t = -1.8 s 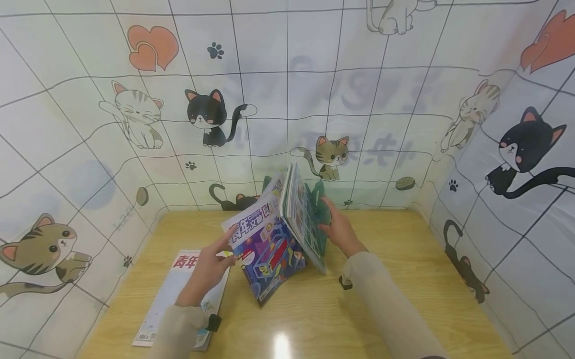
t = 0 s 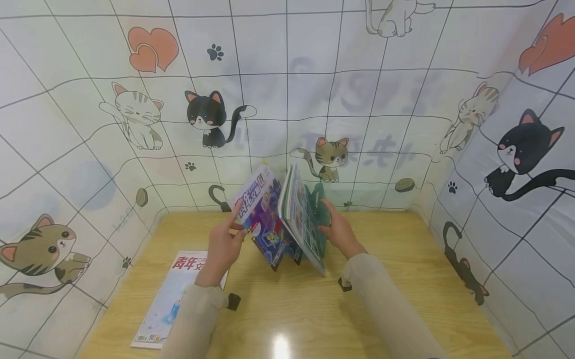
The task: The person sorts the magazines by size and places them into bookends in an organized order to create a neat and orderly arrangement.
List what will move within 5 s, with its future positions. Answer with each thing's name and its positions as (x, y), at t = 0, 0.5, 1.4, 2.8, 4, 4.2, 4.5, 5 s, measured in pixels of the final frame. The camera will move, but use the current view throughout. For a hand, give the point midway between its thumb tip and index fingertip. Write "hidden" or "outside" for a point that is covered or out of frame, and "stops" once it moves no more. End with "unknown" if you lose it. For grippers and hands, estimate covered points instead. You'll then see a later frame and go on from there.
purple illustrated magazine: (267, 218) (268, 215) (270, 207) (276, 212) (276, 217) stops
left hand: (247, 215) (249, 212) (254, 210) (274, 216) (278, 223) (276, 228) (270, 232) (251, 244)

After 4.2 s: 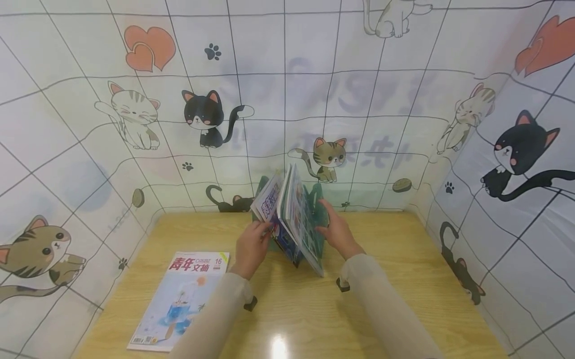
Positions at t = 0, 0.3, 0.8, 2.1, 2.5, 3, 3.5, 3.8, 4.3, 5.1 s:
white and pale blue magazine with red title: (181, 300) (181, 300) (181, 300) (181, 300) (188, 302) (194, 302) (202, 305) (204, 305) (203, 305) (205, 297)
left hand: (274, 229) (268, 233) (249, 244) (206, 261) (196, 263) (191, 269) (196, 269) (192, 271) (188, 270) (197, 255)

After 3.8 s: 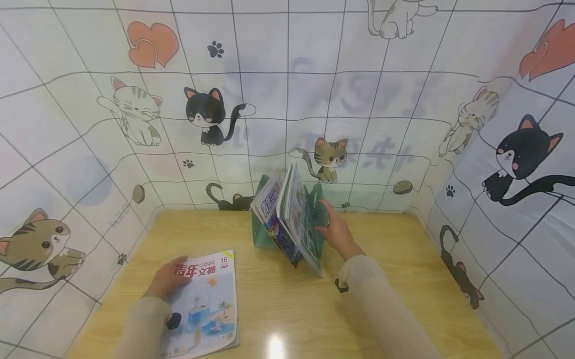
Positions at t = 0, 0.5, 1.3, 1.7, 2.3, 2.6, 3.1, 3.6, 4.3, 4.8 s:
white and pale blue magazine with red title: (202, 302) (201, 303) (204, 294) (206, 287) (215, 281) (225, 276) (234, 270) (243, 267) (256, 252) (260, 238)
left hand: (191, 269) (186, 268) (196, 252) (200, 245) (204, 242) (205, 242) (208, 243) (214, 241) (222, 232) (227, 223)

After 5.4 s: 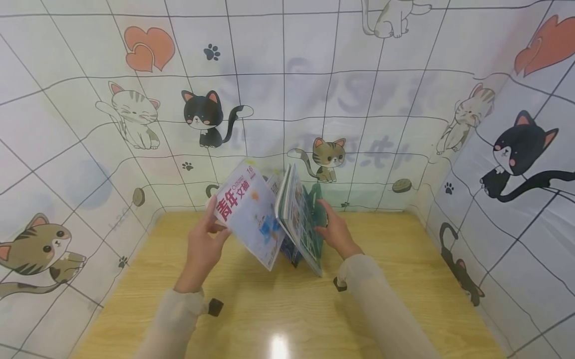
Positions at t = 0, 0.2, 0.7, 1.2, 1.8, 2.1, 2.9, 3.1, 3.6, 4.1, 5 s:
white and pale blue magazine with red title: (255, 214) (255, 210) (259, 206) (268, 212) (268, 212) (265, 212) (269, 216) (269, 216) (271, 217) (274, 217) (265, 210)
left hand: (226, 213) (227, 210) (236, 207) (249, 207) (252, 207) (248, 204) (253, 207) (253, 207) (256, 209) (259, 212) (246, 202)

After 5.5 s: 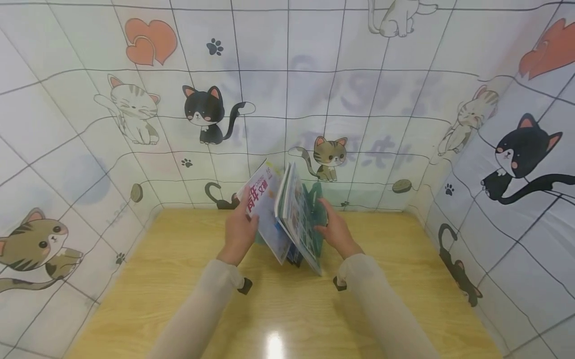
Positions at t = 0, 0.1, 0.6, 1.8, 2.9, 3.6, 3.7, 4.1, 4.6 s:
left hand: (255, 199) (256, 199) (246, 200) (263, 213) (265, 218) (252, 211) (251, 212) (254, 212) (260, 214)

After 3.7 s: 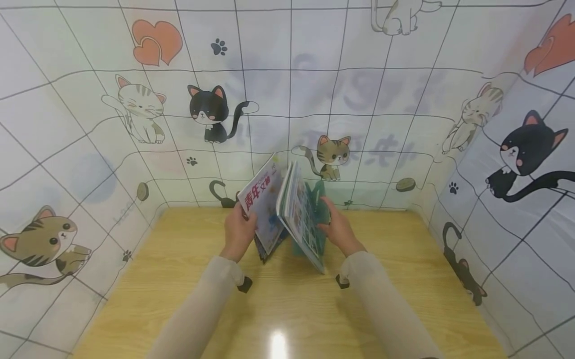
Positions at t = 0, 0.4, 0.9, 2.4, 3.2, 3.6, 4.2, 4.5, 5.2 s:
left hand: (255, 210) (258, 211) (263, 212) (260, 205) (266, 207) (269, 209) (272, 211) stops

